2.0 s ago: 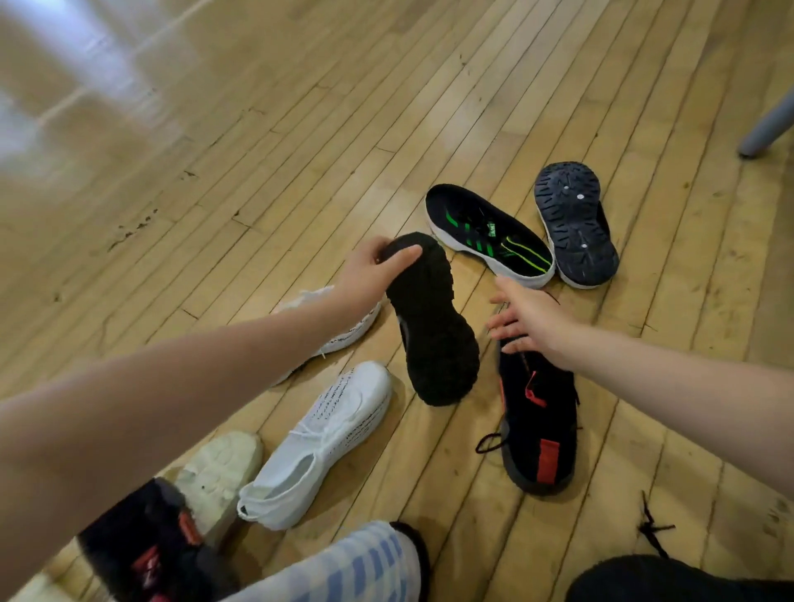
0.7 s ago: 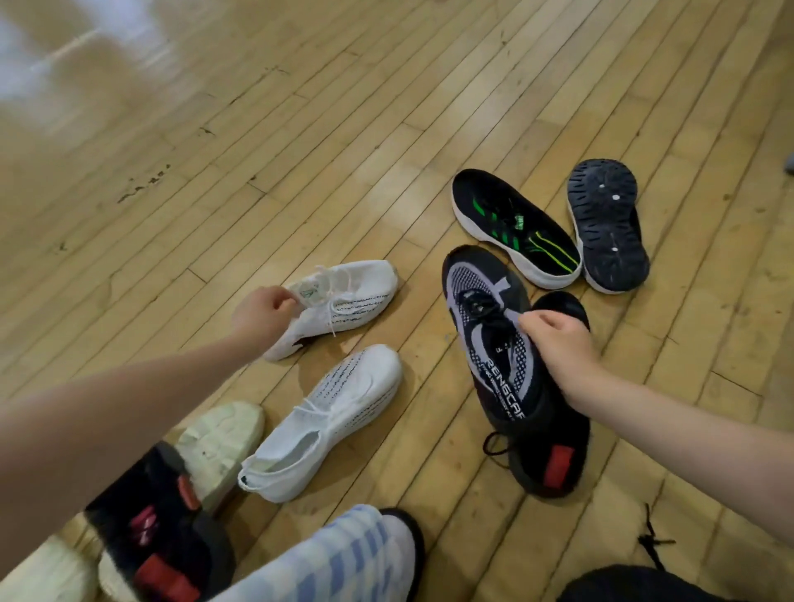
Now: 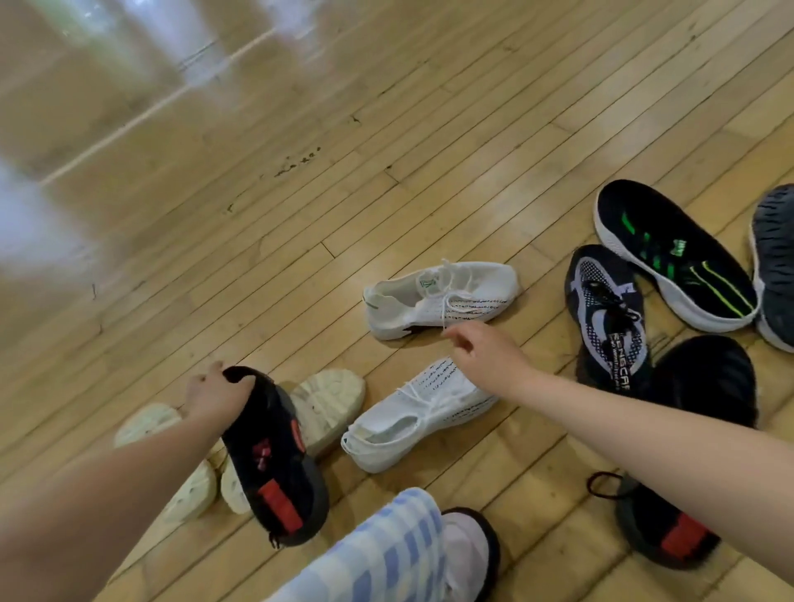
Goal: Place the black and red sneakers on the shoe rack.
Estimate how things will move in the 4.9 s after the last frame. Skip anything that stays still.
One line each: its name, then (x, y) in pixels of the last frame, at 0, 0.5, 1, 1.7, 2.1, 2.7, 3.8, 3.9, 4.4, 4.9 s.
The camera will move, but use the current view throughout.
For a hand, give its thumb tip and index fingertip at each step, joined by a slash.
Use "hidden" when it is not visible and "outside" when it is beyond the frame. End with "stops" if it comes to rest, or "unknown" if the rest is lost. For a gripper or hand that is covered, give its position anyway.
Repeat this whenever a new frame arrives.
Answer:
black and red sneaker: (273, 454) (319, 371) (670, 350) outside outside outside hidden hidden hidden hidden
black and red sneaker: (690, 428) (690, 428) (690, 428) (714, 468) (726, 473) (757, 467) hidden hidden hidden hidden
left hand: (253, 375)/(220, 366) (307, 287)/(310, 301) (600, 243)/(603, 263) (663, 444)/(623, 445) (691, 475)/(656, 440) (721, 451)/(697, 398) unknown
right hand: (456, 343)/(440, 333) (475, 332)/(465, 332) (706, 310)/(681, 318) outside outside outside unknown

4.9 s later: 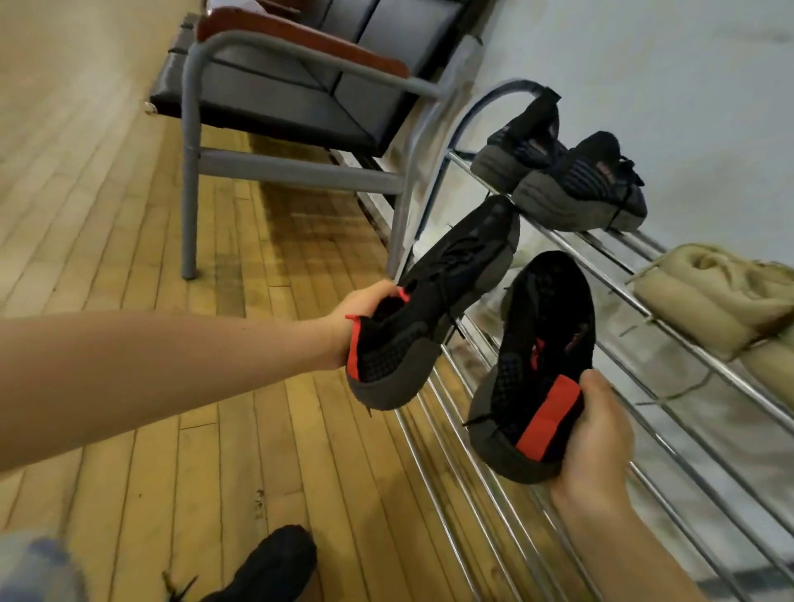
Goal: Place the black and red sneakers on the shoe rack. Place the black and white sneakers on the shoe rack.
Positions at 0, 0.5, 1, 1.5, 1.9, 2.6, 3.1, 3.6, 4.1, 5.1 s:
black and white mesh sneaker: (267, 571) (267, 571) (267, 571) (267, 571) (267, 571) (267, 571) (267, 571) (267, 571) outside (78, 505)
black and red sneaker: (496, 349) (514, 356) (619, 448) (647, 444) (647, 444) (674, 441) (674, 441) hidden hidden hidden
black and red sneaker: (402, 286) (443, 306) (540, 373) (596, 379) (587, 378) (589, 376) (589, 376) hidden hidden hidden

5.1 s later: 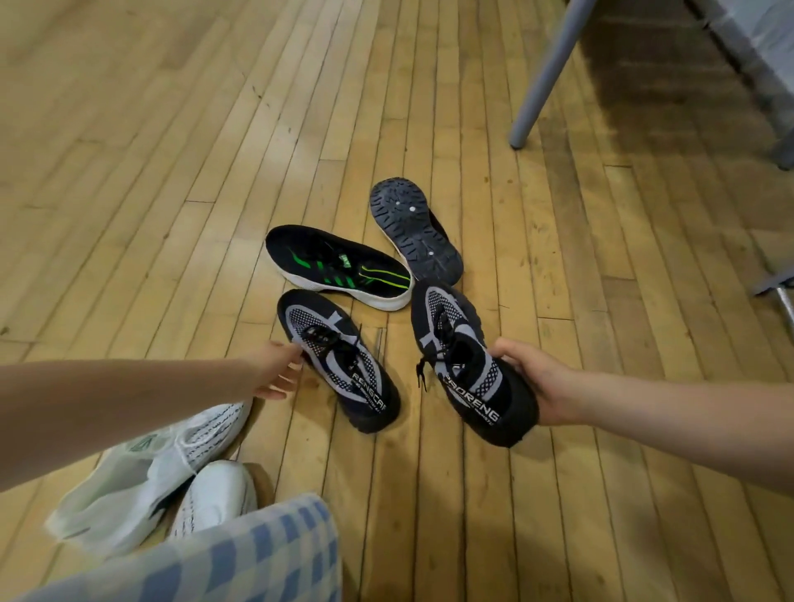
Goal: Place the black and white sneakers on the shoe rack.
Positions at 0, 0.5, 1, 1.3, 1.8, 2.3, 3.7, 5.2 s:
black and white mesh sneaker: (339, 360) (344, 360) (393, 357) (339, 324) (394, 357) (393, 356) (528, 349) outside
black and white mesh sneaker: (471, 364) (480, 373) (491, 346) (410, 331) (294, 362) (295, 370) (396, 357) outside
left hand: (303, 346)/(304, 367) (319, 357)/(319, 362) (359, 349)/(361, 371) (371, 321)/(400, 343) (270, 351)/(285, 361) (273, 360)/(285, 369) (378, 329)/(391, 343) outside
right hand: (478, 360)/(467, 385) (479, 382)/(483, 377) (509, 335)/(501, 360) (437, 311)/(423, 342) (416, 340)/(426, 344) (413, 345)/(426, 354) (536, 317)/(532, 316) outside

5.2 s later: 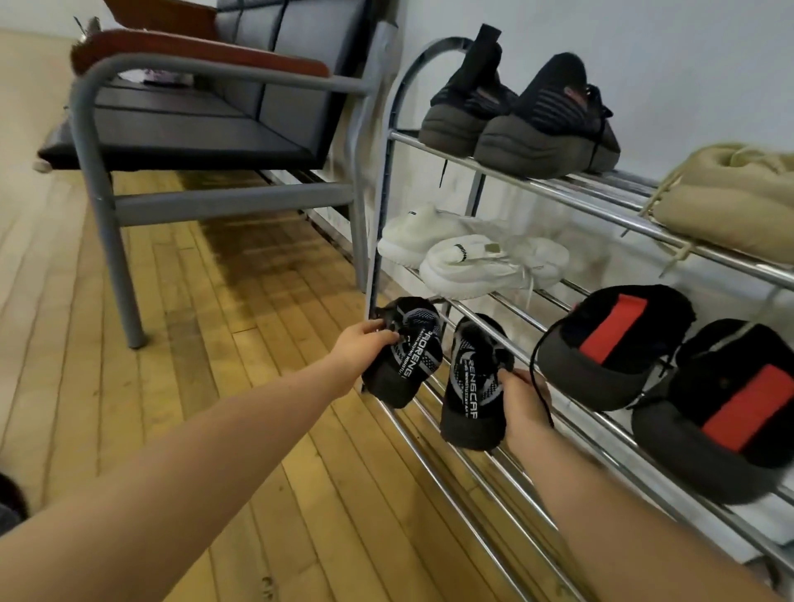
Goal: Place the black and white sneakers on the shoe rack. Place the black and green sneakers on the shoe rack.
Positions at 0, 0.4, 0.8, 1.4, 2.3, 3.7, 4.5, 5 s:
black and white mesh sneaker: (476, 382) (463, 366) (459, 367) (444, 356) (437, 361) stops
black and white mesh sneaker: (404, 351) (422, 336) (410, 341) (409, 321) (401, 331) stops
black and green sneaker: outside outside outside outside outside (13, 507) (20, 509) (14, 511)
left hand: (400, 338)/(393, 324) (400, 303)/(384, 304) (381, 355)/(365, 359) (387, 332)/(379, 328) (119, 405)/(125, 410) outside outside outside
right hand: (505, 374)/(493, 376) (481, 367)/(478, 366) (478, 367)/(485, 363) (455, 363)/(469, 366) (136, 446)/(144, 443) (71, 525)/(67, 532) (60, 537)/(79, 521) outside/(53, 497)

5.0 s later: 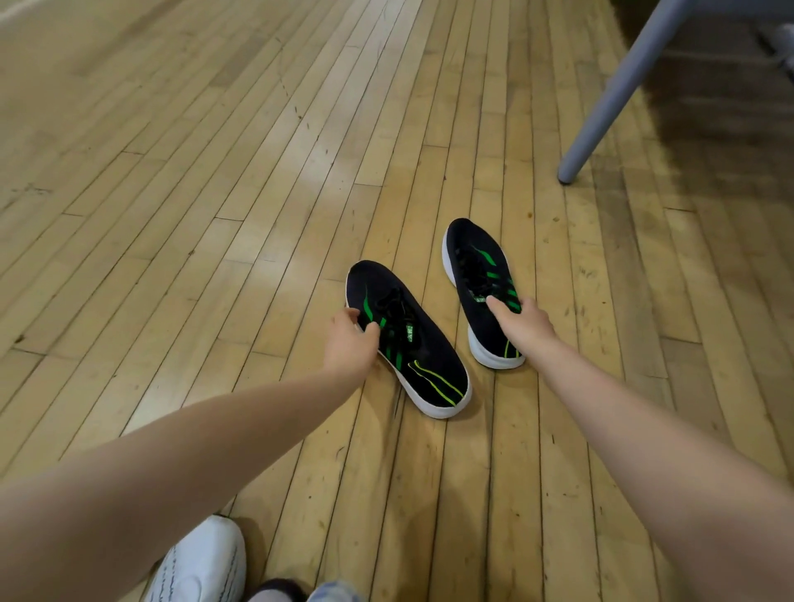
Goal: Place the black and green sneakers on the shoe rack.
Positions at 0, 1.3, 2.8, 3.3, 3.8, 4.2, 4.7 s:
black and green sneaker: (408, 339) (536, 300) hidden hidden hidden hidden hidden
black and green sneaker: (484, 293) (625, 345) outside hidden outside outside hidden
left hand: (369, 322)/(356, 309) (502, 250)/(486, 259) outside outside outside outside outside
right hand: (490, 296)/(513, 299) (643, 325)/(644, 357) outside unknown

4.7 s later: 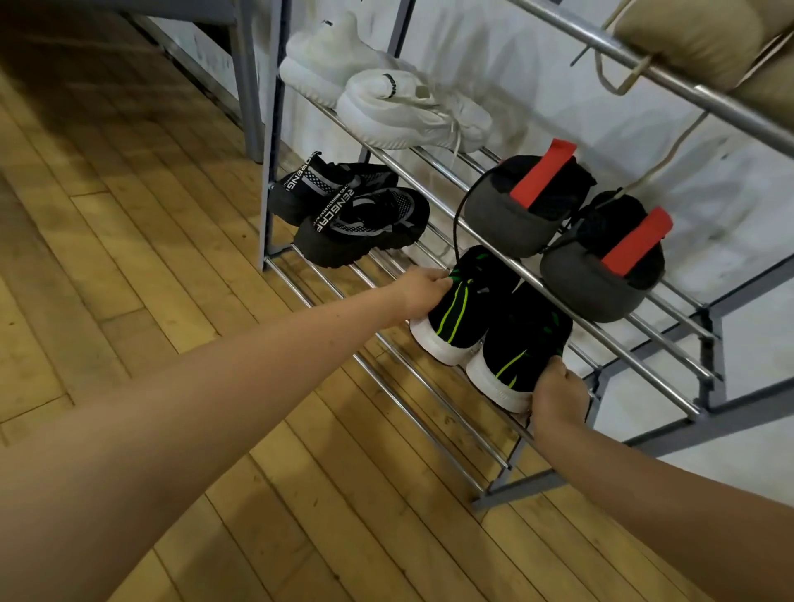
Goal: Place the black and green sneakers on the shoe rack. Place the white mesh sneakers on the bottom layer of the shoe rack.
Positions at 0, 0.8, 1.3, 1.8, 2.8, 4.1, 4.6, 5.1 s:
black and green sneaker: (521, 348) (526, 331) (526, 331) (526, 331) hidden hidden hidden hidden
left hand: (449, 275)/(454, 277) (313, 228)/(301, 231) (323, 229)/(308, 219) (239, 235)/(241, 243) unknown
right hand: (559, 358)/(544, 363) (477, 296)/(479, 298) (378, 314)/(376, 301) (294, 313)/(294, 320) outside unknown

